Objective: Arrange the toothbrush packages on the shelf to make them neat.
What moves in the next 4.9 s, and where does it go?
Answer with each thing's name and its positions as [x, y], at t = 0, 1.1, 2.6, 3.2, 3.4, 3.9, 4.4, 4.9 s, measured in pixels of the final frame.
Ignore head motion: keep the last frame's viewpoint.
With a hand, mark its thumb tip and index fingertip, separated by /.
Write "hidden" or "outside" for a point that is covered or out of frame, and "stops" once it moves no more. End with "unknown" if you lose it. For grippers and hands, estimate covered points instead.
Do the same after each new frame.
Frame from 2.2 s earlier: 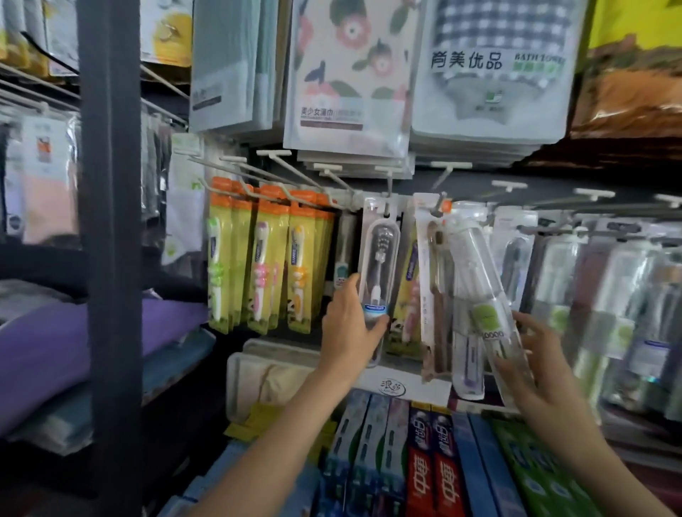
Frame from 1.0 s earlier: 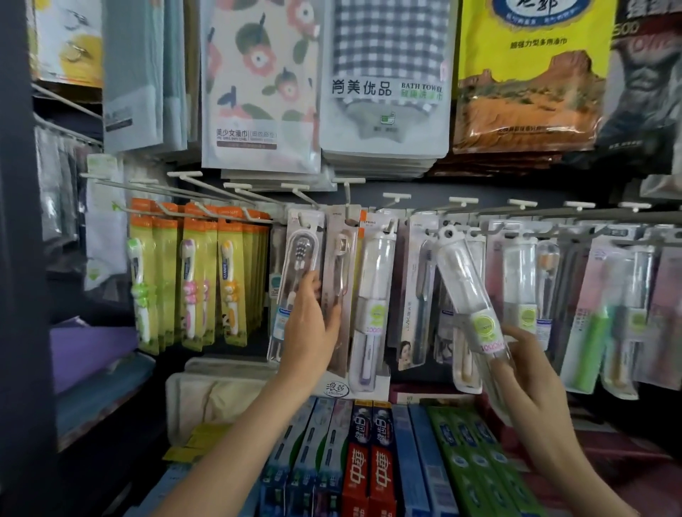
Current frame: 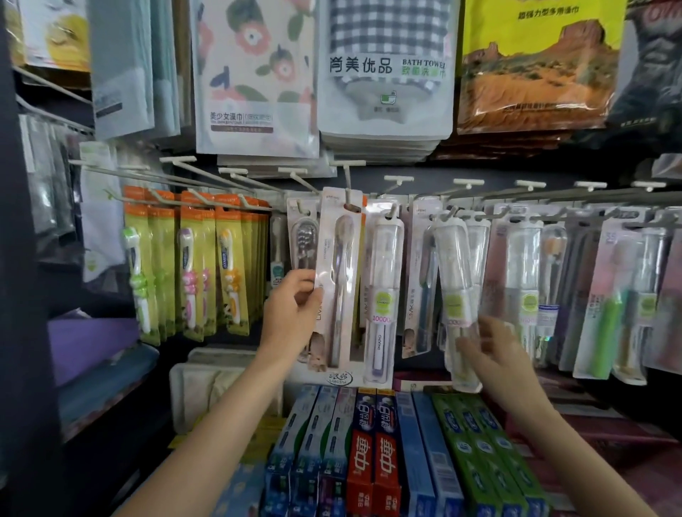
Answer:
clear toothbrush case with green label: [458, 304] [422, 292] stops
clear toothbrush pack with blue label: [304, 267] [304, 267] [304, 267] [304, 267] [304, 267] [309, 282] [356, 271] [364, 262]
white carded brown toothbrush pack: [338, 277] [366, 297] [517, 292] stops
yellow pack with pink children's toothbrush: [339, 296] [339, 296] [274, 287] [209, 266] [208, 263] [184, 270] stops
white LMK pack with brown toothbrush: hidden hidden hidden hidden hidden [252, 278] [252, 278] [284, 269]
left hand: [320, 287]/[318, 269] [323, 307]/[329, 295] [295, 305]/[269, 283] [214, 263]/[198, 256] [213, 272]/[199, 249] [181, 324]/[189, 292] [279, 316]/[263, 282] [295, 299]/[285, 289]
right hand: [456, 334]/[468, 312] [344, 257]/[345, 203] [319, 340]/[321, 292] [208, 287]/[210, 276] [216, 299]/[219, 293] [294, 323]/[327, 283] [365, 310]/[374, 261] [379, 299]/[381, 253]

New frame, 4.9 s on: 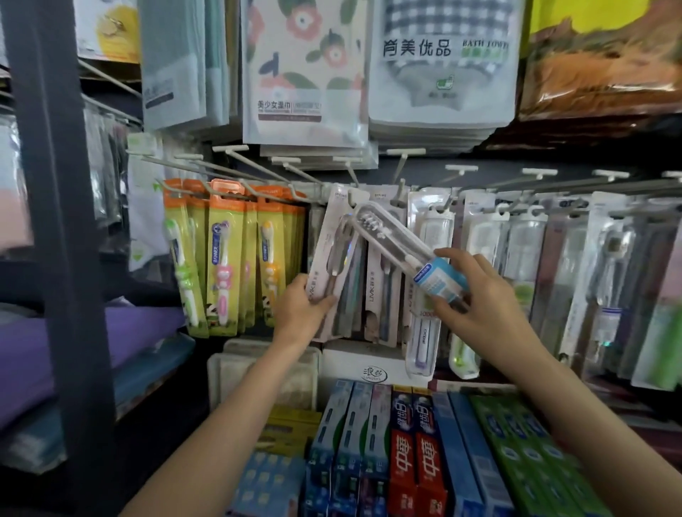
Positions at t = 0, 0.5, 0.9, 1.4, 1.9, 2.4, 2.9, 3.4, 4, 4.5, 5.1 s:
clear toothbrush pack with blue label: [413, 256] [414, 257] [413, 255] [417, 255] [408, 258] [412, 255] [449, 261] [483, 277] [485, 281] [469, 287] [416, 298]
white LMK pack with brown toothbrush: [335, 261] [318, 245] [348, 267] [372, 263] [352, 268] [332, 247] [322, 262] [342, 252] [341, 271] [294, 254] [337, 281]
white LMK pack with gray-green toothbrush: hidden hidden hidden hidden hidden [357, 277] [357, 277] [363, 269] [372, 269] [312, 263] [361, 284]
left hand: [336, 292]/[324, 282] [304, 282]/[290, 264] [341, 291]/[320, 259] [387, 291]/[366, 256] [361, 284]/[347, 271] [341, 279]/[329, 269] [333, 280]/[325, 265] [359, 246]/[333, 238] [354, 244]/[347, 244] [304, 250]/[297, 251] [352, 259]/[350, 257]
right hand: [429, 296]/[432, 247] [430, 297]/[432, 251] [430, 295]/[431, 250] [433, 296]/[433, 249] [423, 301]/[427, 257] [428, 300]/[426, 249] [438, 324]/[467, 264] [471, 341]/[504, 278] [472, 342]/[504, 280] [461, 347]/[482, 283] [420, 326]/[428, 272]

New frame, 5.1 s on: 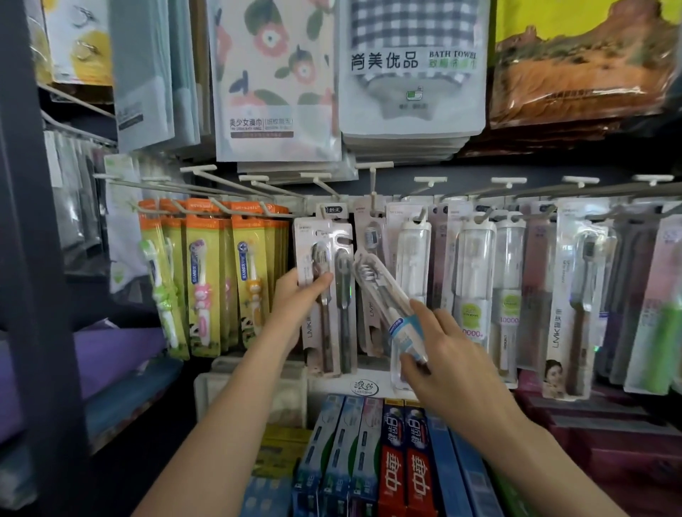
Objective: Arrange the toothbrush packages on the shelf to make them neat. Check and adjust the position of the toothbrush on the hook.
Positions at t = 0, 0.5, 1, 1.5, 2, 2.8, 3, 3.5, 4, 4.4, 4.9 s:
clear toothbrush pack with blue label: [394, 312] [403, 307] [402, 307] [370, 294] [368, 297] [314, 268] [310, 271] [277, 281] stops
white LMK pack with brown toothbrush: [318, 296] [312, 295] [289, 284] [280, 281] [259, 334] [219, 326] [227, 327] [247, 345] [296, 348] [325, 348] [410, 336]
white LMK pack with gray-green toothbrush: [343, 298] [338, 303] [316, 293] [304, 295] [288, 339] [248, 330] [258, 329] [284, 350] [406, 361] [466, 313] [437, 307]
left hand: [333, 274]/[331, 271] [330, 276]/[325, 272] [309, 265]/[303, 257] [299, 263]/[294, 258] [276, 303]/[270, 302] [239, 301]/[232, 294] [246, 299]/[235, 289] [269, 311]/[268, 302] [306, 308]/[308, 295] [336, 311]/[338, 298] [402, 293]/[412, 284]
right hand: [400, 341]/[406, 285] [408, 341]/[413, 282] [405, 340]/[413, 282] [370, 326]/[384, 277] [372, 347]/[384, 291] [320, 301]/[336, 257] [317, 306]/[333, 261] [310, 300]/[315, 277] [394, 340]/[384, 318] [449, 276]/[440, 271] [401, 336]/[404, 314]

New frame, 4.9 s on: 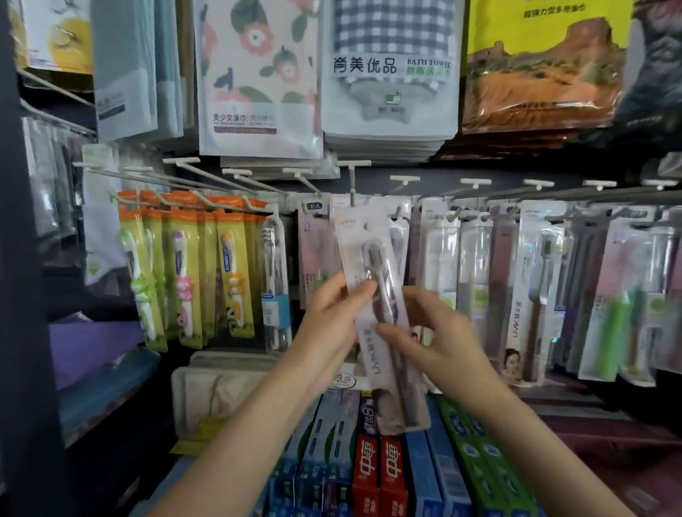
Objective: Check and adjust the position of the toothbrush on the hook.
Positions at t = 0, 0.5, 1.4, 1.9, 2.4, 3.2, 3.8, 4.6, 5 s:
white LMK pack with brown toothbrush: [382, 322] [478, 298] [437, 285] [437, 285] [437, 285] [437, 285] [437, 285] hidden hidden
white LMK pack with gray-green toothbrush: [405, 297] [381, 293] [384, 281] stops
pink pack with green toothbrush: [313, 256] [313, 256] [286, 272] [240, 309] [222, 307] [294, 328] [321, 351] [436, 331] outside
white LMK pack with tan toothbrush: hidden hidden [313, 263] [310, 262] [332, 284] [389, 339] [452, 337] [469, 295] [444, 288]
left hand: [376, 284]/[386, 276] [367, 278]/[356, 261] [301, 269]/[298, 268] [254, 308]/[247, 294] [243, 310]/[237, 295] [314, 335]/[310, 305] [330, 349]/[336, 331] [426, 331]/[427, 308] [615, 365]/[624, 356]
right hand: [374, 323]/[377, 303] [472, 283]/[463, 272] [317, 322]/[309, 290] [305, 297]/[323, 273] [292, 295]/[300, 242] [387, 344]/[390, 336] [453, 330]/[454, 328] [500, 300]/[503, 298] [643, 329]/[646, 334]

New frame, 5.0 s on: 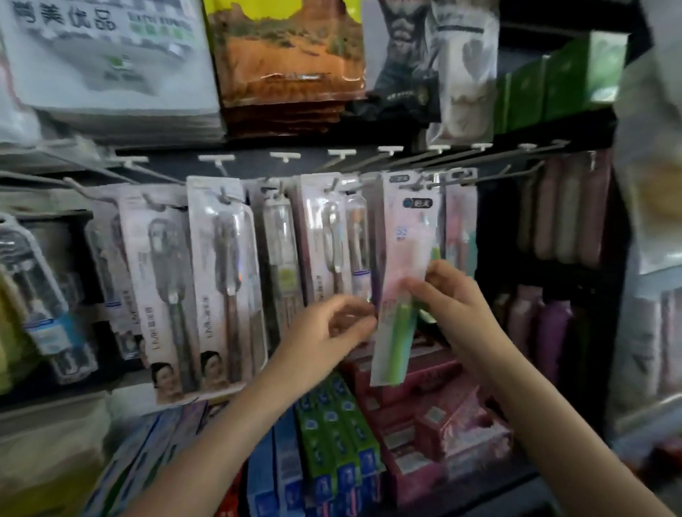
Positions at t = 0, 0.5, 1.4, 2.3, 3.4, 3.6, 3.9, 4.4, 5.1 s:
pink pack with green toothbrush: [404, 286] [496, 305] [494, 266] [459, 238] stops
clear pack with orange-bristled toothbrush: hidden hidden hidden hidden [487, 269] [473, 263] [326, 280] [95, 332] [110, 297]
left hand: [376, 318]/[381, 308] [446, 271]/[430, 242] [435, 271]/[411, 242] [463, 259]/[472, 227] [454, 267]/[464, 243] [417, 250]/[422, 223] [242, 268]/[235, 233] outside [33, 344]/[51, 288]
right hand: [394, 281]/[401, 284] [478, 278]/[476, 284] [479, 246]/[472, 242] [473, 235]/[485, 221] [484, 262]/[510, 232] [468, 268]/[493, 222] [314, 292]/[317, 232] [46, 310]/[91, 263] [83, 286]/[97, 237]

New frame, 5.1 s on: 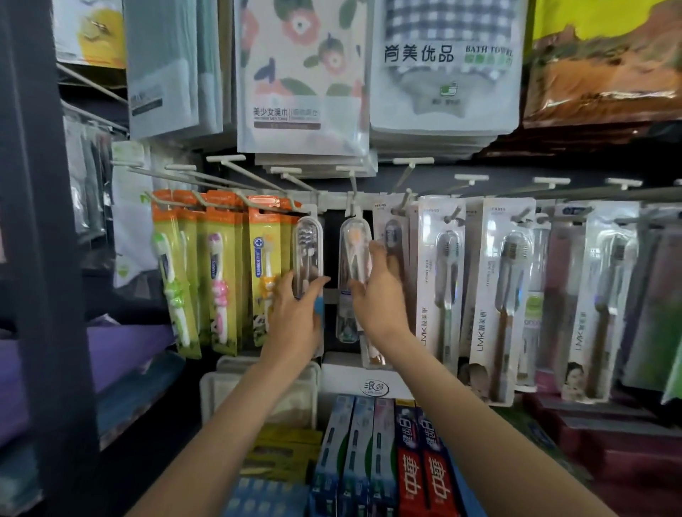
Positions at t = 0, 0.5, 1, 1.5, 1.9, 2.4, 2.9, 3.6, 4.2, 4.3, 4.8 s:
clear pack with orange-bristled toothbrush: [679, 298] [679, 298] [679, 298] [679, 298] [679, 298] [654, 328] [640, 332] [363, 299] [370, 292] [370, 291] [352, 291]
left hand: [307, 314]/[324, 271] [300, 328]/[309, 292] [490, 313]/[508, 279] [519, 321]/[530, 283] [609, 344]/[631, 312] [566, 343]/[594, 314] [482, 346]/[494, 315] [317, 329]/[326, 282] [321, 319]/[322, 272] [321, 319]/[318, 268] [316, 325]/[316, 272]
right hand: [356, 276]/[369, 236] [381, 318]/[372, 269] [524, 315]/[541, 284] [605, 308]/[600, 271] [608, 314]/[642, 280] [621, 333]/[651, 290] [591, 374]/[634, 296] [344, 296]/[379, 246] [355, 298]/[379, 238] [357, 299]/[379, 238] [340, 294]/[370, 241]

